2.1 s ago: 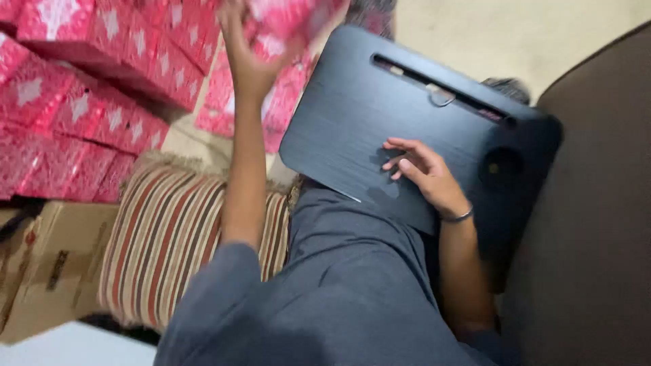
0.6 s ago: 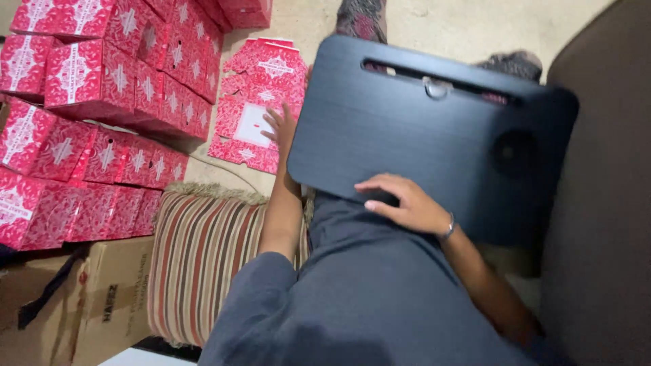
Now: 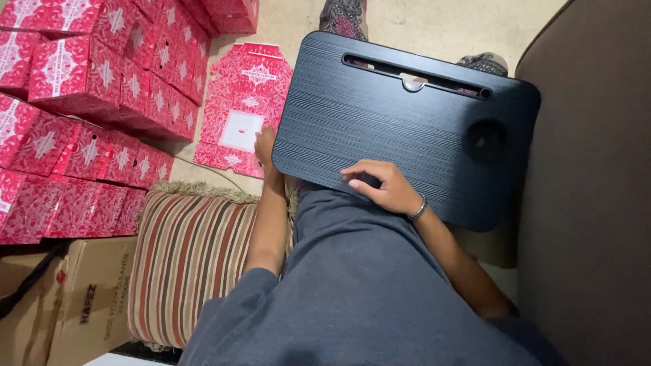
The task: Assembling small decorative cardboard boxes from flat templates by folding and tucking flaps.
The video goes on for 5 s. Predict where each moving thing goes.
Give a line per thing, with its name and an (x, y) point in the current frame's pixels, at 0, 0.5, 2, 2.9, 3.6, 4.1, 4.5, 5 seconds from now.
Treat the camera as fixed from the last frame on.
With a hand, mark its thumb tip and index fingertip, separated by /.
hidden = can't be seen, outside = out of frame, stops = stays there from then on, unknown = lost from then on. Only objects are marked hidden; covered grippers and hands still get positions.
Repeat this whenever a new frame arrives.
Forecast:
pink patterned cardboard box template: (244, 110) (242, 110) (226, 67) (248, 77) (150, 56) (367, 110) (292, 178) (382, 134)
left hand: (272, 128)/(273, 126) (276, 132)/(269, 134) (209, 74)/(205, 53) (233, 93)/(226, 84) (109, 39)/(100, 33) (256, 124)/(246, 146) (271, 124)/(257, 128) (330, 132)/(326, 119)
right hand: (349, 181)/(340, 174) (350, 177)/(343, 172) (358, 172)/(349, 167) (358, 170)/(348, 165) (358, 171)/(349, 166) (364, 169)/(373, 121) (409, 175)/(417, 107) (464, 123)/(453, 105)

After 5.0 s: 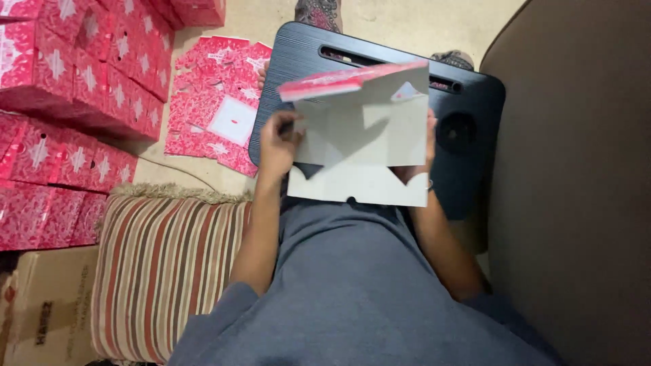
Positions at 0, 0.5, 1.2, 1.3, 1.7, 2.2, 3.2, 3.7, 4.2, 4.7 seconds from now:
pink patterned cardboard box template: (358, 132) (357, 121) (346, 140) (343, 146) (350, 152) stops
left hand: (302, 131)/(298, 118) (301, 130)/(304, 106) (306, 137)/(306, 114) (303, 136)/(303, 113) (312, 142)/(304, 122) (337, 115)/(330, 83) (332, 119)/(324, 86) (327, 117)/(328, 88) stops
right hand: (432, 120)/(422, 104) (430, 113)/(443, 93) (361, 54)/(357, 28) (356, 55)/(355, 49) (324, 162)/(339, 133) (326, 136)/(327, 100) (340, 122)/(375, 85) (328, 126)/(329, 89) (344, 124)/(371, 85) (328, 124)/(327, 87)

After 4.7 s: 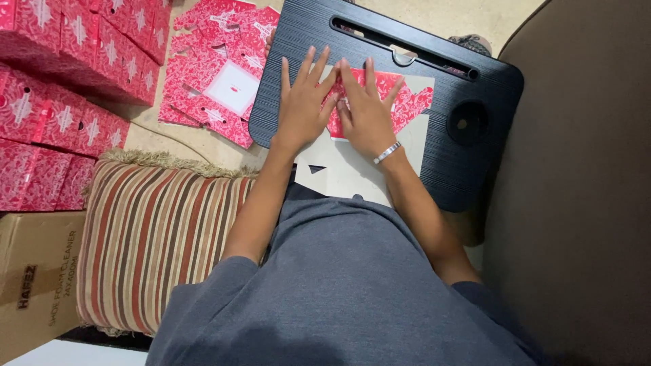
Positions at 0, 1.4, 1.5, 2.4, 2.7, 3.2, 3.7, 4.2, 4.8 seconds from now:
pink patterned cardboard box template: (361, 134) (364, 133) (365, 131) (362, 124) (357, 111) (364, 118) stops
left hand: (339, 92)/(343, 60) (342, 94)/(341, 62) (345, 100)/(342, 59) (351, 123)/(350, 99) (332, 111)/(328, 98) (357, 155)/(357, 143) (360, 160)/(353, 146) (359, 156)/(357, 150) (340, 105)/(345, 65)
right hand: (340, 102)/(343, 60) (370, 96)/(399, 64) (372, 98)/(397, 63) (371, 175)/(358, 159) (343, 192)/(329, 153) (338, 181)/(342, 158) (350, 161)/(342, 122) (343, 155)/(338, 113) (342, 99)/(343, 67)

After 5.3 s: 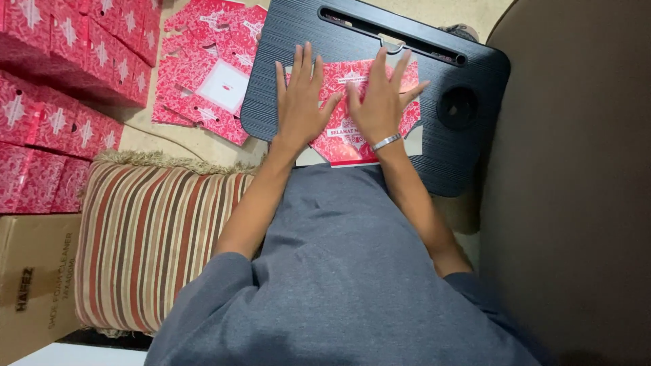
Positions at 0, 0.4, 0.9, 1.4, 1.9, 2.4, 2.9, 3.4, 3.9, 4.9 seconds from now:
pink patterned cardboard box template: (353, 112) (355, 113) (352, 115) (352, 115) (353, 114) (352, 113) (352, 112) (351, 92) (356, 83) (355, 76)
left hand: (342, 92)/(319, 54) (335, 92)/(323, 57) (337, 94)/(321, 58) (331, 94)/(321, 59) (334, 94)/(323, 59) (292, 102)/(300, 51) (292, 102)/(304, 69) (281, 28)/(279, 28) (317, 121)/(313, 80) (315, 117)/(313, 110)
right hand: (348, 82)/(383, 51) (345, 100)/(334, 55) (358, 88)/(377, 51) (335, 99)/(338, 66) (357, 90)/(374, 56) (391, 93)/(387, 59) (416, 91)/(414, 68) (415, 81)/(442, 48) (411, 86)/(425, 55) (443, 80)/(432, 63)

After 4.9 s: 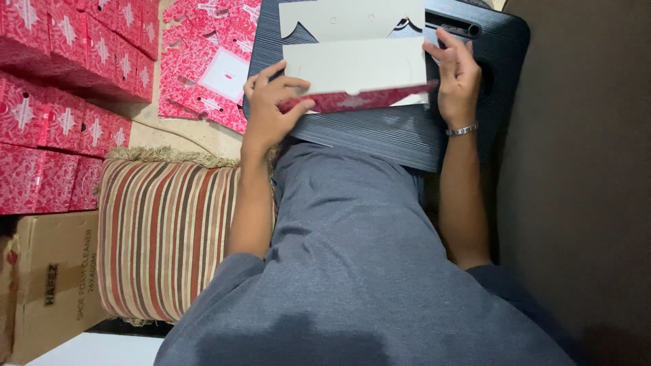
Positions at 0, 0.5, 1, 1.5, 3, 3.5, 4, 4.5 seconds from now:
pink patterned cardboard box template: (354, 53) (349, 50) (350, 53) (351, 52) (348, 51) (351, 51) (341, 47) (303, 52)
left hand: (315, 100)/(313, 93) (314, 85)/(303, 73) (334, 98)/(325, 65) (318, 92)/(327, 63) (321, 91)/(324, 61) (320, 96)/(327, 68) (325, 106)/(320, 74) (311, 128)/(286, 99)
right hand: (449, 51)/(437, 33) (411, 69)/(416, 51) (329, 102)/(335, 64) (347, 99)/(347, 63) (341, 92)/(347, 56) (338, 91)/(346, 52) (352, 95)/(362, 56) (317, 103)/(306, 70)

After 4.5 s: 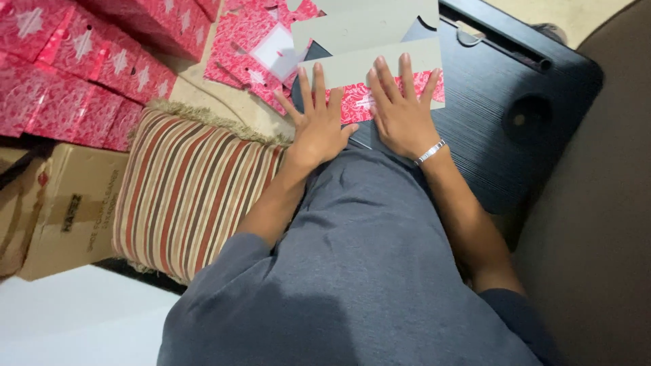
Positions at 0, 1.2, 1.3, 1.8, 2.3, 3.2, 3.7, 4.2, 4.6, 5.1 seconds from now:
pink patterned cardboard box template: (371, 51) (359, 47) (362, 47) (368, 44) (378, 44) (359, 45) (399, 31) (378, 31) (371, 36) (371, 40)
left hand: (356, 127)/(341, 93) (360, 116)/(353, 67) (361, 115)/(356, 66) (377, 117)/(371, 68) (374, 102)/(384, 98) (372, 117)/(376, 141) (360, 108)/(373, 126) (388, 94)/(398, 80) (385, 99)/(399, 76) (384, 102)/(399, 76)
right hand: (371, 105)/(370, 70) (386, 102)/(396, 66) (391, 99)/(402, 65) (414, 101)/(405, 71) (434, 90)/(428, 110) (434, 100)/(434, 102) (445, 95)/(449, 96) (398, 110)/(398, 105) (383, 114)/(390, 88) (389, 108)/(402, 75)

